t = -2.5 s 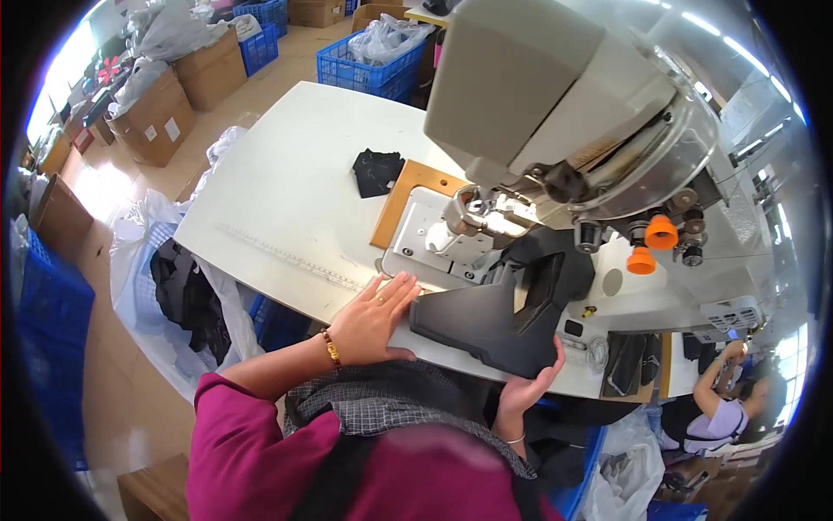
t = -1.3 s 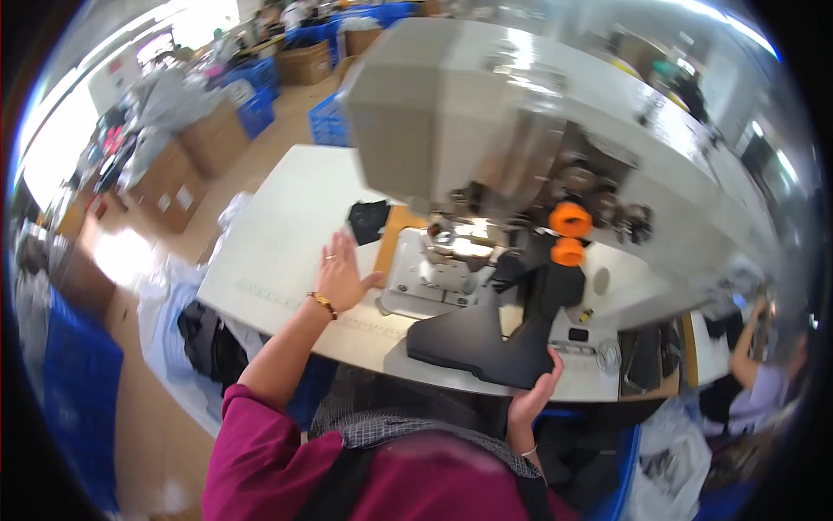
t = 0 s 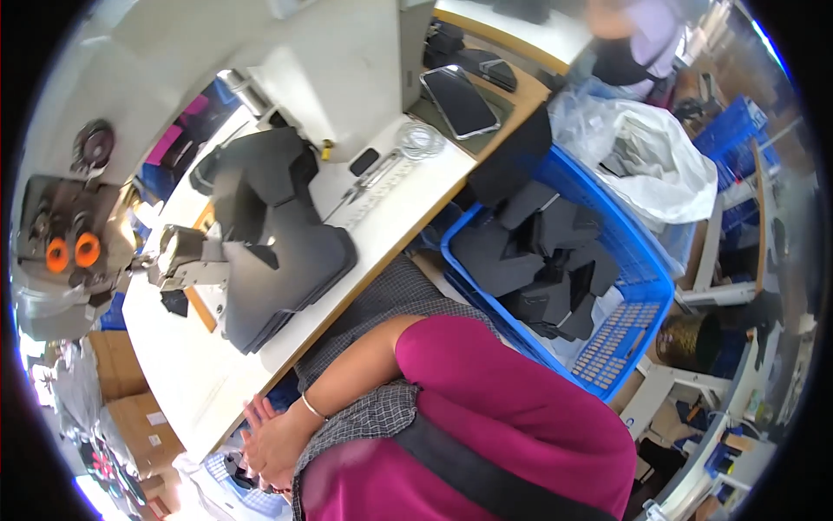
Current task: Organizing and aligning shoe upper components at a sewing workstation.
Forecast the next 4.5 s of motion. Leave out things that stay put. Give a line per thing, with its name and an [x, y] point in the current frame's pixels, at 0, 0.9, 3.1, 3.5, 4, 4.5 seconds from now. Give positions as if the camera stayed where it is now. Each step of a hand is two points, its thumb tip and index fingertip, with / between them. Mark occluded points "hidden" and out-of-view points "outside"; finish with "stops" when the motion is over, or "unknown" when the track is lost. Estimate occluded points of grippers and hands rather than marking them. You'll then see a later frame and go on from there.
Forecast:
black shoe upper panel: [293, 258] [293, 258] [263, 286] [224, 284] [200, 271] [190, 284]
left hand: [231, 457]/[248, 432] [182, 378]/[178, 370] unknown
right hand: [277, 478]/[243, 475] [356, 240]/[349, 226] [294, 312]/[259, 286] [281, 303]/[229, 290] [225, 284]/[189, 271] [221, 276]/[169, 292]

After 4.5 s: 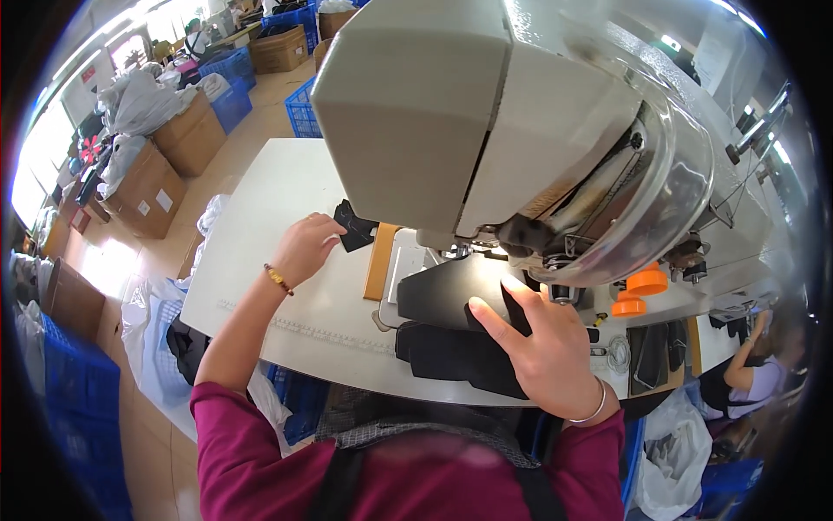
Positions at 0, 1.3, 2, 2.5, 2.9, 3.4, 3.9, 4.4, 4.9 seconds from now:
black shoe upper panel: [462, 289] [485, 307] [485, 297] [487, 294] stops
small black fabric patch: [351, 224] [449, 298] stops
left hand: [336, 240]/[341, 230] [429, 331]/[441, 300] [423, 327]/[437, 298] [427, 325]/[441, 296] stops
right hand: [516, 337]/[480, 299] [496, 337]/[488, 297] [497, 333]/[488, 307] [497, 332]/[483, 310] [497, 330]/[480, 310] [499, 331]/[483, 310] [500, 326]/[491, 301] [499, 327]/[472, 310] [502, 332]/[466, 313]

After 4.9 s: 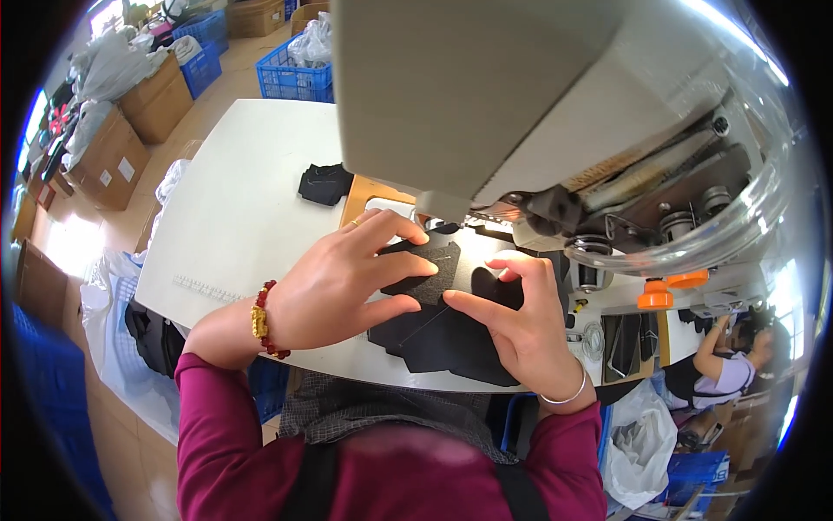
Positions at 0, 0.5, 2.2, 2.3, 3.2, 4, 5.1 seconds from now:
black shoe upper panel: [475, 267] [477, 268] [472, 268] [470, 268] [459, 276] [442, 277] [454, 270]
left hand: [406, 307]/[426, 270] [411, 308]/[430, 274] [409, 311]/[426, 273] [406, 311]/[424, 274] [400, 285]/[416, 247] [389, 288]/[403, 254] [402, 277]/[419, 247]
right hand: [487, 315]/[451, 295] [489, 315]/[453, 292] [491, 314]/[453, 294] [489, 315]/[450, 296] [465, 293]/[450, 274] [469, 292]/[451, 282] [462, 292]/[456, 265]

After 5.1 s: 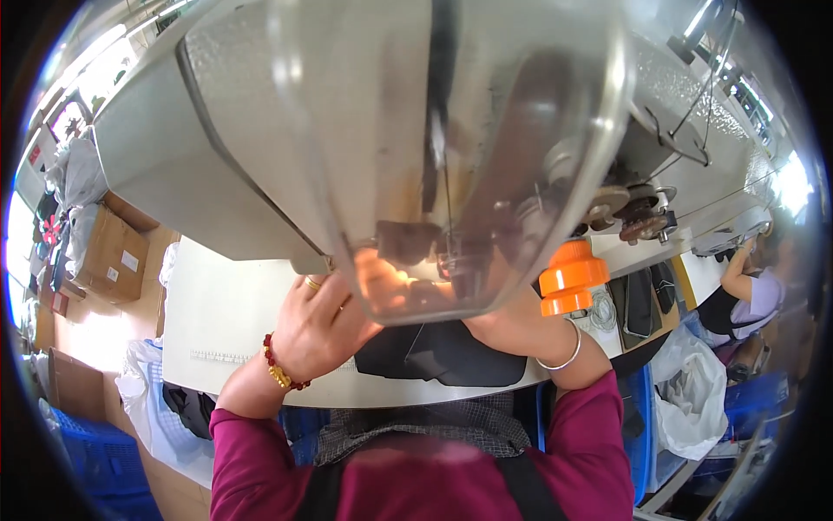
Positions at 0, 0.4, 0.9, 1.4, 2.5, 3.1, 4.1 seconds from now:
black shoe upper panel: [423, 289] [416, 295] [419, 289] [424, 295] [421, 291] [433, 288] [432, 273]
left hand: [379, 308]/[383, 278] [359, 317]/[383, 296] [363, 313]/[373, 309] [366, 312]/[378, 309] [376, 286]/[378, 271] [379, 284]/[384, 275] [379, 274]/[383, 269]
right hand: [436, 308]/[423, 285] [426, 308]/[414, 288] [448, 299]/[463, 288] [457, 307]/[445, 269] [469, 280]/[468, 244] [469, 280]/[467, 248] [469, 276]/[473, 244]

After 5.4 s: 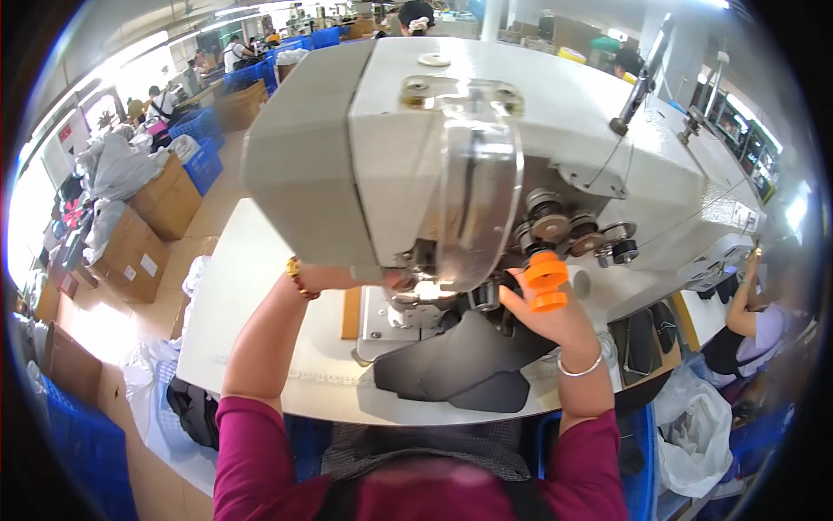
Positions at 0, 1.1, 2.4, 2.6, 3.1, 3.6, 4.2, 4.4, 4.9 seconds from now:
black shoe upper panel: [482, 349] [473, 358] [488, 342] [472, 333] [427, 318] stops
small black fabric patch: hidden hidden [326, 271] [321, 273] [352, 301] [401, 313] stops
left hand: [391, 278]/[393, 242] [299, 292]/[301, 275] [320, 273]/[321, 270] [317, 259]/[316, 250] [353, 304]/[355, 300] [388, 342]/[393, 329] [398, 351]/[401, 330] [399, 349]/[403, 323] [398, 349]/[402, 319]
right hand: [495, 299]/[509, 279] [505, 378]/[487, 349] [527, 363]/[504, 342] [520, 355]/[494, 331] [476, 346]/[448, 322] [463, 348]/[441, 319] [465, 349]/[445, 313] stops

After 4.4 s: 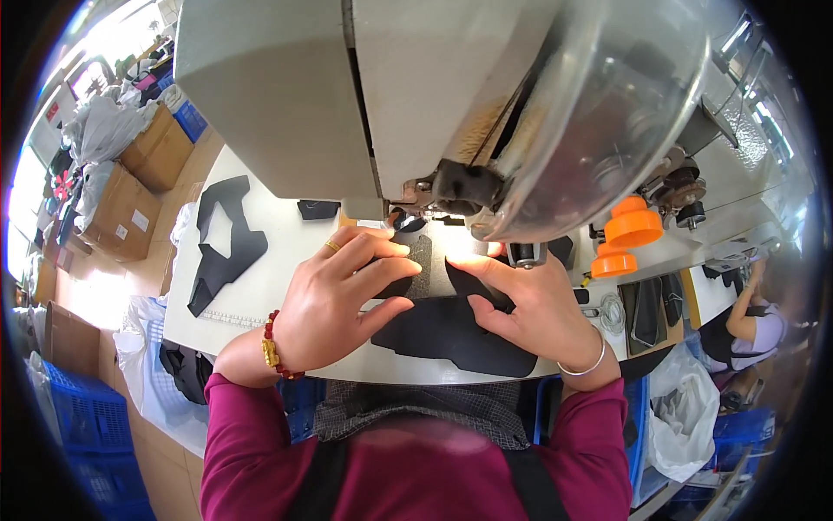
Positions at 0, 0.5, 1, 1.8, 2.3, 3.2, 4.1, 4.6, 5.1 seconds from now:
left hand: [401, 303]/[408, 273] [400, 304]/[407, 269] [400, 307]/[408, 273] [399, 306]/[410, 268] [399, 306]/[412, 225] [396, 302]/[408, 267] [403, 288]/[410, 249] [406, 282]/[413, 245] [405, 279]/[411, 243]
right hand: [480, 305]/[460, 263] [479, 302]/[459, 261] [478, 299]/[459, 261] [477, 306]/[440, 278] [473, 310]/[424, 299] [470, 312]/[421, 296] [469, 290]/[422, 269] [455, 285]/[448, 272] [458, 286]/[446, 273]

